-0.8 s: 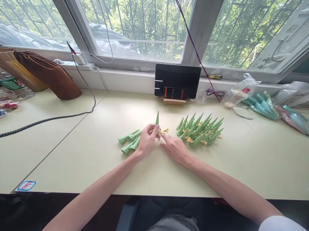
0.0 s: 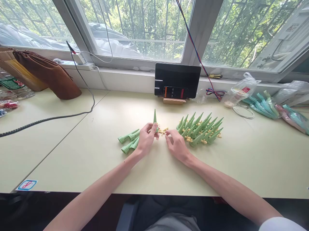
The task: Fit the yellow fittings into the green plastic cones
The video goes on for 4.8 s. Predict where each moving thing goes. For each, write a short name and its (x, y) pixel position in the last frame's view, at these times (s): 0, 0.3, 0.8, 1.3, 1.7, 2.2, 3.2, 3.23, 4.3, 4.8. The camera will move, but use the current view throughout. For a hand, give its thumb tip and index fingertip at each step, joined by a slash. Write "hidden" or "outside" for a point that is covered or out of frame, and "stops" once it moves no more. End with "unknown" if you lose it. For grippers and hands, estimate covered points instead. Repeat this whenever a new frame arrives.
green plastic cone: (155, 119) (156, 120) (157, 120) (157, 122) (157, 123) (157, 123) (160, 126) (161, 126) (165, 127) (166, 127)
left hand: (158, 123)/(158, 128) (158, 123)/(159, 128) (158, 124)/(159, 129) (158, 124)/(159, 130) (158, 124)/(159, 130) (157, 123)/(159, 130) (160, 125)/(162, 131) (161, 125)/(163, 131) (169, 136)/(165, 131) (169, 138)/(168, 135)
right hand: (167, 136)/(164, 134) (166, 136)/(162, 134) (164, 138)/(159, 131) (164, 138)/(158, 133) (164, 137)/(159, 138) (166, 138)/(158, 132) (168, 143)/(162, 146) (168, 144)/(162, 146) (165, 146)/(166, 148) (166, 145)/(166, 147)

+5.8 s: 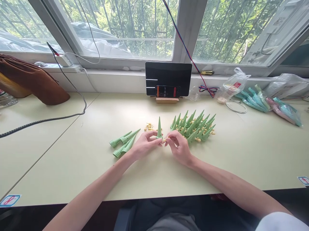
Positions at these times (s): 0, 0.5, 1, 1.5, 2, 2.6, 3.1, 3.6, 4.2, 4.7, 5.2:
green plastic cone: (159, 129) (159, 130) (162, 131) (161, 130) (160, 132) (159, 135) (160, 136) (158, 133) (163, 131) (164, 138) (165, 137)
left hand: (163, 139)/(165, 136) (163, 141)/(163, 137) (164, 144)/(166, 138) (164, 141)/(168, 135) (165, 142)/(165, 137) (164, 143)/(165, 138) (164, 144)/(165, 139) (164, 139)/(164, 135) (164, 140)/(165, 136) (167, 147)/(166, 136) (167, 147)/(166, 140)

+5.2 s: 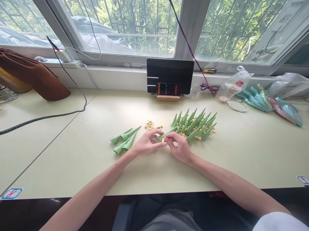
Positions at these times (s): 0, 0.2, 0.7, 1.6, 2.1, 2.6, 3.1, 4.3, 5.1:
green plastic cone: (166, 135) (165, 135) (161, 135) (160, 136) (160, 137) (160, 137) (161, 135) (165, 137) (166, 138)
left hand: (167, 144)/(166, 138) (166, 144)/(165, 138) (164, 142)/(164, 134) (165, 141)/(163, 137) (166, 139)/(164, 137) (166, 138)/(164, 137) (165, 140)/(162, 131) (166, 146)/(164, 143) (167, 146)/(166, 144)
right hand: (166, 139)/(165, 141) (165, 139)/(164, 140) (165, 139)/(164, 134) (164, 139)/(159, 137) (165, 138)/(161, 140) (165, 138)/(162, 141) (164, 139)/(160, 138) (161, 147)/(160, 141) (160, 148)/(161, 143)

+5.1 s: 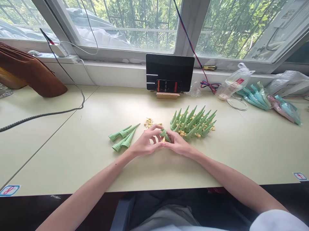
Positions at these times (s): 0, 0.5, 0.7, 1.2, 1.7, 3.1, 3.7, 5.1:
green plastic cone: (165, 135) (165, 136) (165, 135) (164, 135) (164, 134) (165, 134) (165, 134) (159, 132)
left hand: (166, 144)/(165, 142) (167, 145)/(164, 143) (167, 144)/(164, 142) (167, 144)/(163, 142) (166, 143)/(163, 142) (166, 142)/(163, 142) (166, 141)/(163, 141) (164, 134)/(161, 137)
right hand: (160, 145)/(160, 140) (160, 145)/(161, 142) (160, 144)/(161, 141) (161, 143)/(157, 137) (161, 142)/(158, 138) (161, 141)/(160, 140) (161, 141)/(161, 141) (164, 138)/(162, 136)

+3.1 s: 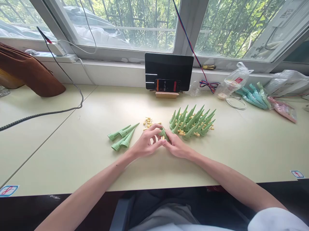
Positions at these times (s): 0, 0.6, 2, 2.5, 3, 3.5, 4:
small yellow fitting: (163, 138) (163, 137) hidden (164, 130) stops
left hand: (165, 141)/(162, 141) (165, 140)/(162, 140) (163, 133)/(160, 136) (156, 124)/(157, 127) (155, 124)/(153, 132) (161, 129)/(161, 126) (161, 129)/(162, 125)
right hand: (160, 140)/(160, 139) (160, 140)/(160, 140) (163, 137)/(161, 136) (165, 133)/(164, 131) (167, 132)/(167, 132) (166, 131)/(167, 131) (165, 131)/(165, 137)

